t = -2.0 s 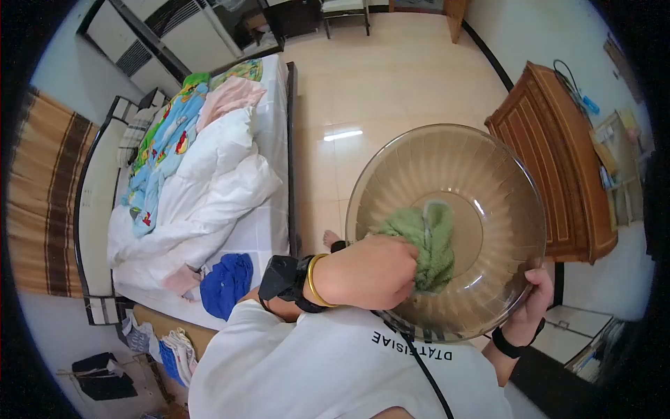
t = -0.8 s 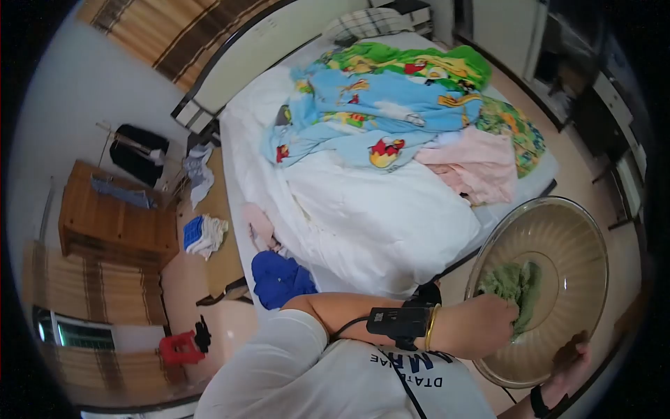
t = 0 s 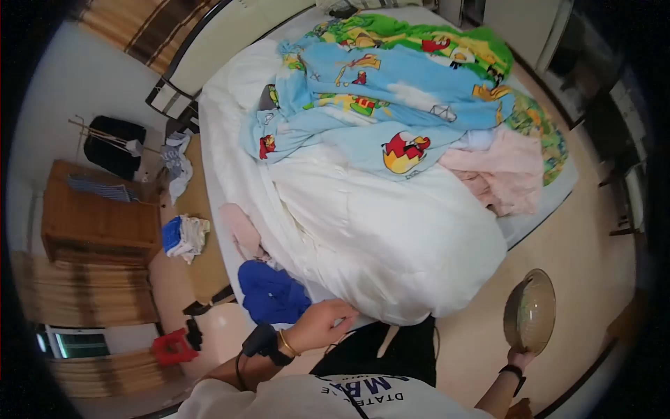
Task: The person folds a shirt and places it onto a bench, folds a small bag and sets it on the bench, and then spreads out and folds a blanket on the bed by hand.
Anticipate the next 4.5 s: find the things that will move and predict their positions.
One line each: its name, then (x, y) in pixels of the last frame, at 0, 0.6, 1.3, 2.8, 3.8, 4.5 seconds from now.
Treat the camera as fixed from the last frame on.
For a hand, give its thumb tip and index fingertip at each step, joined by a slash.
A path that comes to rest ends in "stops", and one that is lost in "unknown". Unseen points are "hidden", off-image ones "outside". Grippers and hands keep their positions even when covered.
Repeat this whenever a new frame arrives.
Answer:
translucent brown basin with green cloth: (530, 312) (500, 299) (505, 279) hidden hidden hidden
blue printed T-shirt: (272, 293) (272, 293) (272, 293) (272, 293) (184, 312) (123, 319)
left hand: (353, 321)/(354, 317) (376, 235)/(378, 229) (346, 267)/(340, 253) (277, 326)/(280, 326) (194, 317)/(192, 311) (84, 324)/(82, 318)
right hand: (528, 342)/(528, 337) (479, 308)/(480, 313) (488, 282)/(480, 287) (310, 311)/(306, 299) (279, 296)/(279, 283) (207, 185)/(192, 153)

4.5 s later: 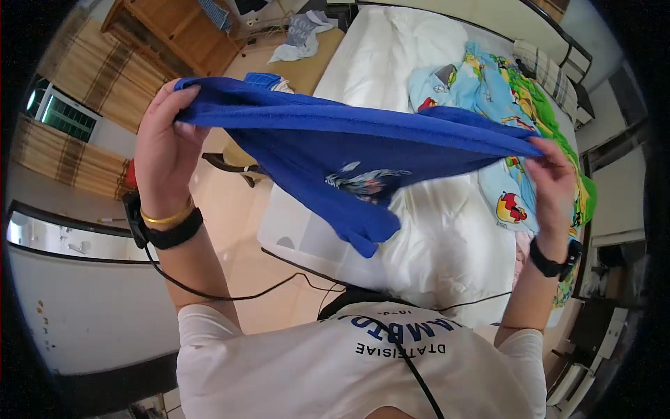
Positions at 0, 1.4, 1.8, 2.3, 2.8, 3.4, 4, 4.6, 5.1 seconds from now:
blue printed T-shirt: (356, 152) (503, 194) (493, 208) (494, 203) (490, 203) (583, 227) hidden (488, 271) (465, 322)
left hand: (188, 88)/(194, 79) (464, 38)/(444, 23) (395, 302)/(395, 295) (399, 294)/(400, 289) (404, 279)/(410, 272) (534, 232)/(517, 171) unknown
right hand: (528, 163)/(534, 137) (610, 161)/(616, 154) (492, 354)/(502, 344) (489, 343)/(493, 333) (491, 324)/(497, 315) unknown

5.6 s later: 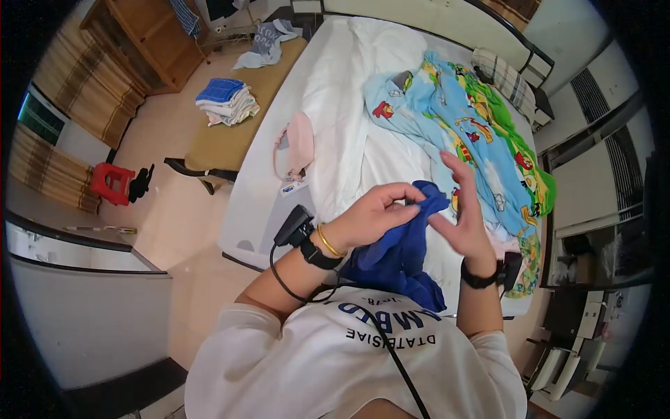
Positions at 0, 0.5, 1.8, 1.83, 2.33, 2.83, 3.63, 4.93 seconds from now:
blue printed T-shirt: (400, 251) (462, 187) (468, 188) (464, 179) (476, 133) (442, 173) (414, 203) (421, 189)
left hand: (415, 212)/(424, 202) (389, 201)/(390, 180) (333, 160)/(334, 143) (327, 145)/(331, 126) (394, 35)/(394, 27) unknown
right hand: (432, 206)/(446, 168) (550, 125)/(569, 126) (624, 181)/(624, 156) (628, 182)/(629, 154) (568, 109)/(567, 104) unknown

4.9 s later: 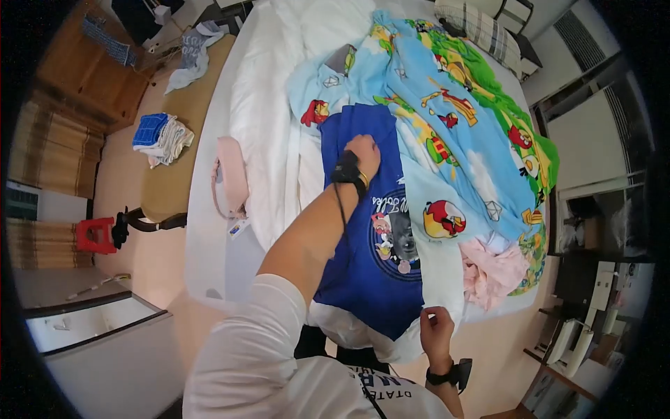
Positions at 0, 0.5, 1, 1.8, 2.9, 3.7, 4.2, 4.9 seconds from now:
blue printed T-shirt: (375, 225) (368, 223) (366, 237) (367, 242) (369, 234) (369, 233) (371, 231) (358, 203)
left hand: (378, 145)/(369, 145) (306, 232)/(307, 228) (329, 299)/(332, 291) (317, 306)/(317, 299) (350, 286)/(363, 265) (349, 256)/(348, 255) (362, 289)/(369, 283) (355, 255)/(357, 242)
right hand: (424, 314)/(426, 314) (420, 322)/(426, 319) (401, 319)/(415, 317) (399, 323)/(403, 319) (408, 325)/(408, 325) (414, 322)/(413, 319) (416, 321)/(413, 320) (425, 227)/(418, 224)

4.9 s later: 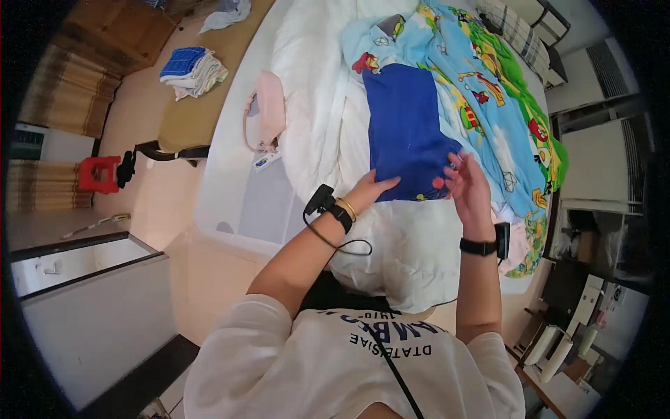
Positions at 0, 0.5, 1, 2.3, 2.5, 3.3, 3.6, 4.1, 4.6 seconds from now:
blue printed T-shirt: (408, 136) (403, 133) (408, 144) (415, 161) (418, 156) (273, 199) (188, 131) (181, 122) (181, 122)
left hand: (395, 187)/(395, 178) (383, 192)/(378, 195) (377, 198)/(371, 195) (398, 163)/(395, 168) (408, 162)/(412, 162) (224, 210)/(230, 200) (154, 149)/(153, 142) (233, 146)/(240, 149) (261, 126)/(262, 123)
right hand: (468, 161)/(461, 160) (443, 178)/(447, 191) (448, 206)/(454, 213) (431, 187)/(448, 183) (432, 183)/(440, 184) (279, 186)/(277, 185) (270, 168)/(273, 166) (313, 209)/(315, 207) (306, 211)/(306, 211)

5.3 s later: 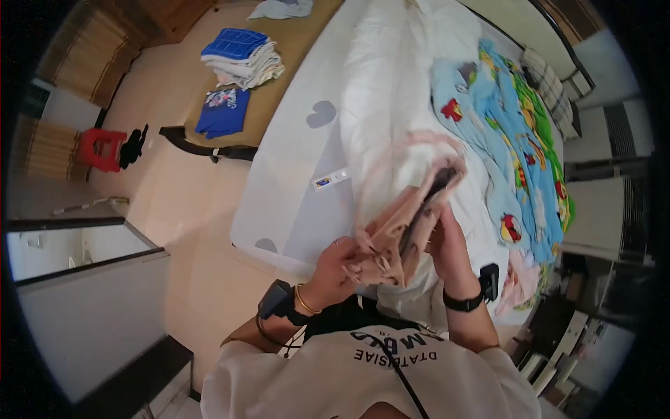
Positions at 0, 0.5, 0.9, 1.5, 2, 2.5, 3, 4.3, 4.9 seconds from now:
small pink bag with braided strap: (408, 222) (469, 247) (463, 270) (482, 267) (479, 262) (467, 280) (475, 286) (494, 302) (487, 303)
left hand: (366, 265)/(375, 248) (421, 292)/(411, 251) (436, 275)/(429, 266) (478, 298)/(485, 281) (483, 323)/(511, 309) (478, 301)/(498, 291) (477, 262)/(483, 247) (473, 306)/(498, 284) (510, 323)/(526, 288)
right hand: (432, 211)/(422, 210) (467, 262)/(472, 248) (493, 293)/(492, 279) (464, 315)/(464, 307) (451, 271)/(469, 256) (465, 263)/(464, 246) (446, 347)/(454, 312) (543, 318)/(545, 308) (524, 322)/(543, 292)

